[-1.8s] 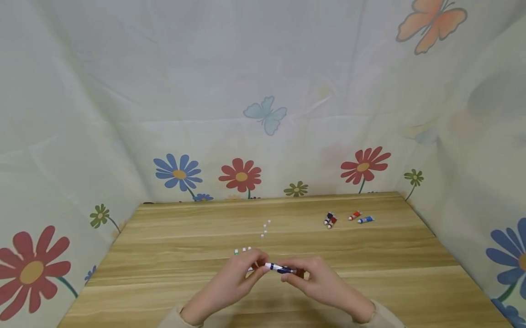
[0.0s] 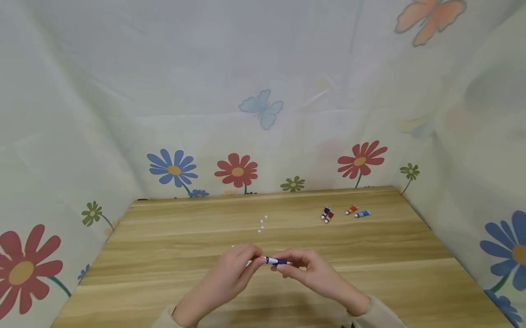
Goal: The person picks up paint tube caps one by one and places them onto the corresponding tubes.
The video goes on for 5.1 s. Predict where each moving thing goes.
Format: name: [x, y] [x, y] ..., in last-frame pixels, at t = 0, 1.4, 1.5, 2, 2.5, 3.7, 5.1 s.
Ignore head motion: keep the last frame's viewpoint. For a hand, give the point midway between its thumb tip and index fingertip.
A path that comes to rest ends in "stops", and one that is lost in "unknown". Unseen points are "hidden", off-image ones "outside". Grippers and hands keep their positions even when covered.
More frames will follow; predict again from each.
dark blue paint tube: [277, 261] [266, 267] [268, 261] [262, 242] [255, 249] [253, 253] [255, 254]
white tube cap: [265, 260] [263, 258] [263, 248] [259, 230] [253, 239] stops
left hand: [261, 258] [260, 253] [252, 244] [220, 222] [220, 223] [248, 224] [258, 231]
right hand: [269, 260] [264, 267] [265, 259] [259, 237] [250, 245] [250, 251] [322, 214]

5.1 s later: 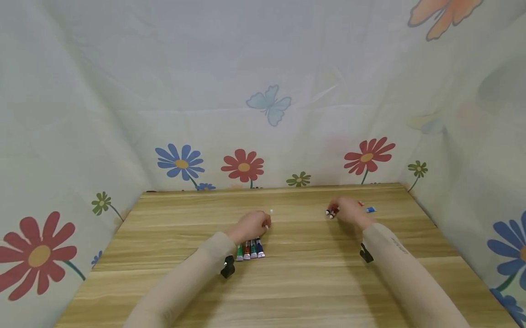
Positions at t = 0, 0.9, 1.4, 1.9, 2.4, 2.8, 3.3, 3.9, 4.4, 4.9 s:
crimson paint tube: [334, 212] [333, 210] [320, 187] [314, 166] [293, 180] [288, 187] [284, 191] [301, 211] [295, 216] [275, 194]
white tube cap: [266, 226] [265, 221] [262, 187] [262, 166] [270, 176] [272, 185] [270, 188] [291, 211] [286, 214] [256, 191]
left hand: [264, 226] [262, 220] [258, 186] [258, 167] [266, 176] [268, 186] [268, 190] [285, 211] [282, 213] [254, 192]
right hand: [327, 210] [324, 211] [309, 189] [303, 169] [284, 182] [278, 190] [277, 194] [280, 192] [281, 188] [288, 191]

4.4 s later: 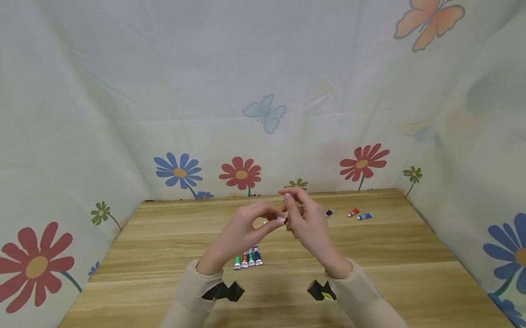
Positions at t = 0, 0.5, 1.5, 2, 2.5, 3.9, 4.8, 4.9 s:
crimson paint tube: [289, 220] [269, 199] [272, 207] [271, 206] [272, 209] [275, 214] stops
white tube cap: [281, 220] [251, 197] [253, 207] [252, 206] [253, 208] [260, 214] stops
left hand: [278, 218] [250, 198] [250, 208] [251, 208] [251, 209] [254, 213] stops
right hand: [276, 193] [282, 196] [279, 208] [279, 210] [280, 211] [278, 217] stops

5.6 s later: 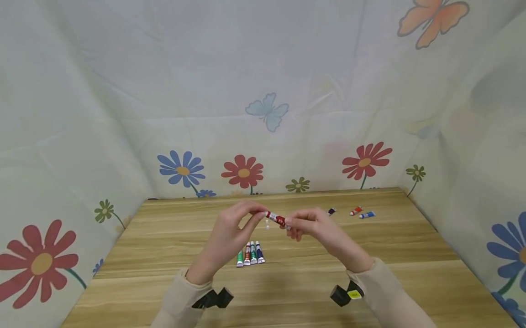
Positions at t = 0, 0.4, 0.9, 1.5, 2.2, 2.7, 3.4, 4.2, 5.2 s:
crimson paint tube: [278, 220] [275, 225] [273, 230] [269, 242] [268, 251] stops
white tube cap: [266, 214] [266, 214] [269, 216] [265, 231] [265, 241] stops
left hand: [262, 213] [261, 212] [264, 212] [251, 222] [248, 228] [248, 229] [248, 233] [248, 226] [259, 222]
right hand: [280, 224] [274, 229] [272, 235] [269, 246] [267, 253] [268, 255] [270, 257] [296, 256] [336, 254]

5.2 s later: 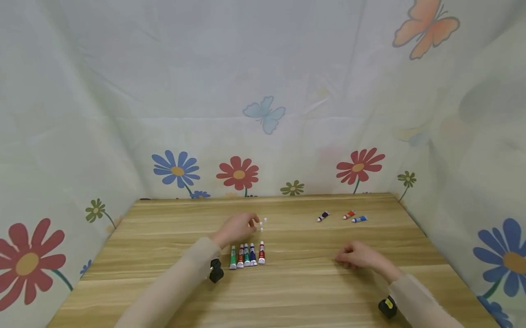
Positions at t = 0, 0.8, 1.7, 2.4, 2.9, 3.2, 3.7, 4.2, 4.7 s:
dark purple paint tube: [323, 216] [323, 216] [323, 216] [323, 217] [322, 217] [321, 218] [323, 205] [320, 190] [311, 184]
white tube cap: [261, 230] [262, 230] [255, 233] [255, 239] [251, 247] [251, 251] [252, 252] [253, 252] [251, 244]
left hand: [253, 224] [258, 230] [252, 234] [252, 239] [249, 246] [249, 250] [249, 250] [251, 250] [250, 243]
right hand: [330, 257] [336, 257] [328, 223] [320, 214] [316, 218] [314, 218] [315, 208] [312, 192] [303, 188]

